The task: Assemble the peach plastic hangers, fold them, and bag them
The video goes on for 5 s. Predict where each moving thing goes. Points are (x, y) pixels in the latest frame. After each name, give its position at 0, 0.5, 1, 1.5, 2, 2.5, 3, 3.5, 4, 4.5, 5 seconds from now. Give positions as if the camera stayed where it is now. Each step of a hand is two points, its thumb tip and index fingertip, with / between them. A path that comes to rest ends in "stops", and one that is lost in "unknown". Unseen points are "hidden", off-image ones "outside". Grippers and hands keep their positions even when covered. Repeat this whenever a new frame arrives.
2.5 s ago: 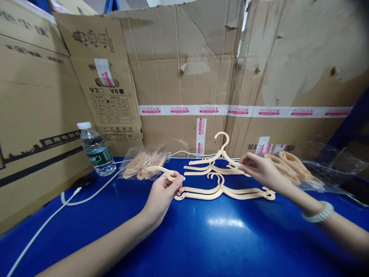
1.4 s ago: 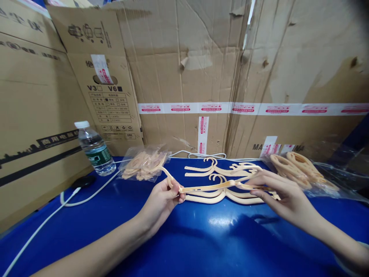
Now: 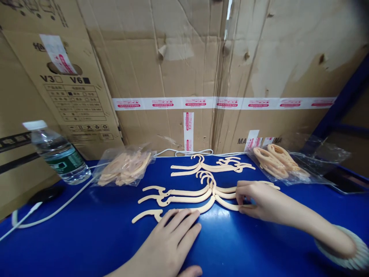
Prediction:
small peach hanger end piece: (153, 213) (155, 205) stops
small peach hanger end piece: (227, 162) (227, 162) (227, 162) (227, 162) (227, 162) (227, 162) (227, 162) (227, 162) (225, 162) (224, 162) (216, 197)
left hand: (194, 269)/(205, 229) (193, 266)/(204, 225) (189, 241)/(193, 249) (186, 234)/(182, 251) (189, 242)/(195, 246) (187, 244)/(198, 239) (188, 249)/(200, 244) (189, 250)/(200, 246) (205, 256)/(210, 251) (215, 273)/(222, 265) (218, 212)/(218, 207)
right hand: (244, 206)/(243, 208) (242, 199)/(242, 201) (247, 219)/(245, 219) (238, 239)/(241, 235) (233, 231)/(234, 235) (239, 240)/(242, 236) (236, 202)/(241, 206) (218, 223)/(235, 217) (217, 161)/(216, 157) (212, 160)/(211, 154) (218, 182)/(219, 184)

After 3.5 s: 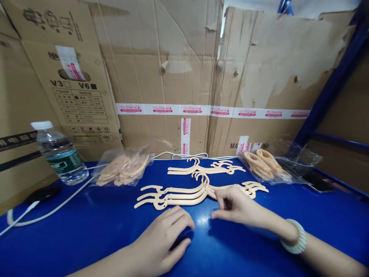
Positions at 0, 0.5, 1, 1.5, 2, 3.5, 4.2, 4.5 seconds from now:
peach folding plastic hanger: (197, 168) (197, 168) (197, 168) (197, 168) (198, 169) (218, 197) (219, 170) (208, 187)
small peach hanger end piece: (219, 165) (218, 164) (218, 164) (210, 189) (171, 199) (154, 194) (148, 183) (147, 224)
left hand: (185, 240)/(195, 236) (199, 244)/(204, 241) (208, 258)/(214, 251) (211, 201)/(211, 200) (193, 204)/(184, 208) (170, 200)/(164, 204) (175, 206)/(172, 208) (188, 261)/(201, 256)
right hand: (211, 216)/(226, 211) (211, 163)/(211, 160) (207, 162)/(206, 157) (211, 177)/(212, 179) (212, 173)/(210, 175) (231, 199)/(228, 199) (229, 193)/(228, 190) (226, 200)/(229, 204)

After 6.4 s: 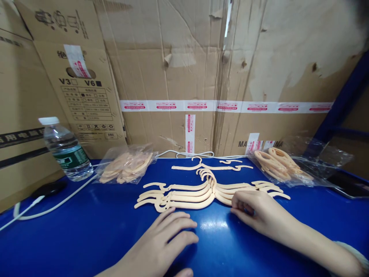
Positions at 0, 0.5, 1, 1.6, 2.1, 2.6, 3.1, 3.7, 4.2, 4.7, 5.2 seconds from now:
small peach hanger end piece: (229, 161) (229, 161) (229, 161) (229, 161) (229, 161) (229, 161) (229, 161) (226, 159) (224, 157) (189, 199) (171, 192)
left hand: (189, 267)/(200, 244) (187, 260)/(196, 249) (177, 242)/(180, 251) (180, 241)/(180, 248) (177, 235)/(168, 250) (179, 236)/(185, 242) (178, 242)/(174, 255) (195, 242)/(204, 235) (203, 258)/(212, 250) (210, 204)/(205, 202) (190, 198)/(182, 202)
right hand: (237, 207)/(237, 213) (235, 215)/(245, 222) (232, 220)/(233, 230) (234, 231)/(244, 240) (232, 232)/(238, 241) (231, 234)/(237, 241) (243, 170)/(246, 173) (220, 161)/(219, 156) (217, 156)/(216, 151) (200, 200)/(210, 195) (214, 167)/(212, 165)

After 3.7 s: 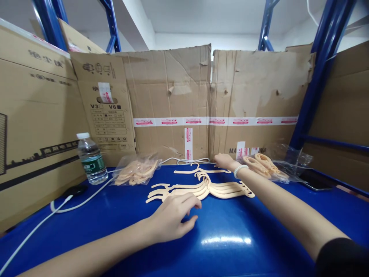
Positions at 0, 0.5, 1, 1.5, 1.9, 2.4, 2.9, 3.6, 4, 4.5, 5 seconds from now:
peach folding plastic hanger: (198, 169) (198, 169) (198, 169) (199, 169) (202, 163) (214, 167) (216, 182) (215, 183) (211, 187) (216, 163) (209, 194)
small peach hanger end piece: (219, 163) (217, 161) (189, 185) (176, 181) (174, 178) (159, 182) (164, 184) (163, 185) (160, 185) (159, 170) (161, 199)
left hand: (193, 216)/(199, 211) (199, 224)/(205, 218) (202, 185)/(200, 189) (190, 183)/(184, 190) (184, 185)/(180, 193) (174, 182)/(170, 185) (176, 186)/(173, 191) (177, 188)/(173, 193) (175, 188)/(167, 192) (181, 198)/(180, 200) (193, 235)/(202, 215)
right hand: (214, 165)/(214, 161) (211, 161)/(211, 157) (196, 183)/(203, 182) (208, 169)/(207, 168) (213, 167)/(213, 169) (227, 180)/(223, 178) (228, 185)/(224, 183) (226, 186)/(223, 185) (225, 192)/(221, 190) (224, 182)/(227, 182) (229, 201)/(230, 203)

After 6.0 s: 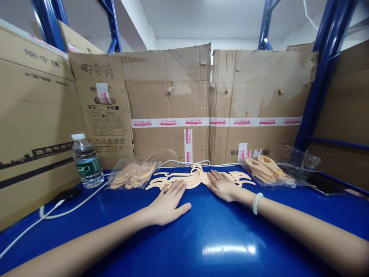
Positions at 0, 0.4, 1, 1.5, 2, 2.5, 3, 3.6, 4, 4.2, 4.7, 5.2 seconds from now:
right hand: (206, 184)/(208, 174) (204, 184)/(207, 172) (206, 181)/(207, 172) (212, 182)/(211, 180) (226, 183)/(223, 181) (231, 177)/(229, 178) (240, 171)/(237, 173) (231, 178)/(228, 180) (229, 181)/(224, 183) (229, 184)/(224, 183) (228, 184)/(223, 184) (227, 185)/(226, 187)

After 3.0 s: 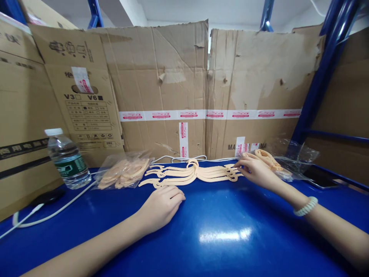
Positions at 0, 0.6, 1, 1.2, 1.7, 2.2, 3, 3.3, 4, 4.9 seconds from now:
peach folding plastic hanger: (196, 175) (196, 175) (196, 175) (196, 175) (196, 175) (197, 177) (203, 165) (207, 159) (198, 170) (196, 168)
small peach hanger end piece: (155, 182) (155, 182) (155, 182) (155, 182) (155, 182) (154, 184) (158, 182) (162, 183) (172, 185) (169, 183)
left hand: (181, 200)/(185, 201) (180, 200)/(185, 201) (180, 201)/(186, 202) (181, 201)/(185, 202) (179, 200)/(184, 201) (176, 199)/(183, 199) (179, 194)/(179, 192) (170, 183)/(167, 179) (177, 188)/(179, 181) (176, 184)/(177, 179)
right hand: (238, 167)/(234, 169) (229, 175)/(225, 177) (227, 178)/(221, 179) (226, 180)/(221, 180) (225, 180)/(219, 181) (224, 181)/(223, 183) (228, 179)/(228, 180) (228, 178)/(228, 178) (226, 188)/(221, 188) (225, 179)/(220, 169)

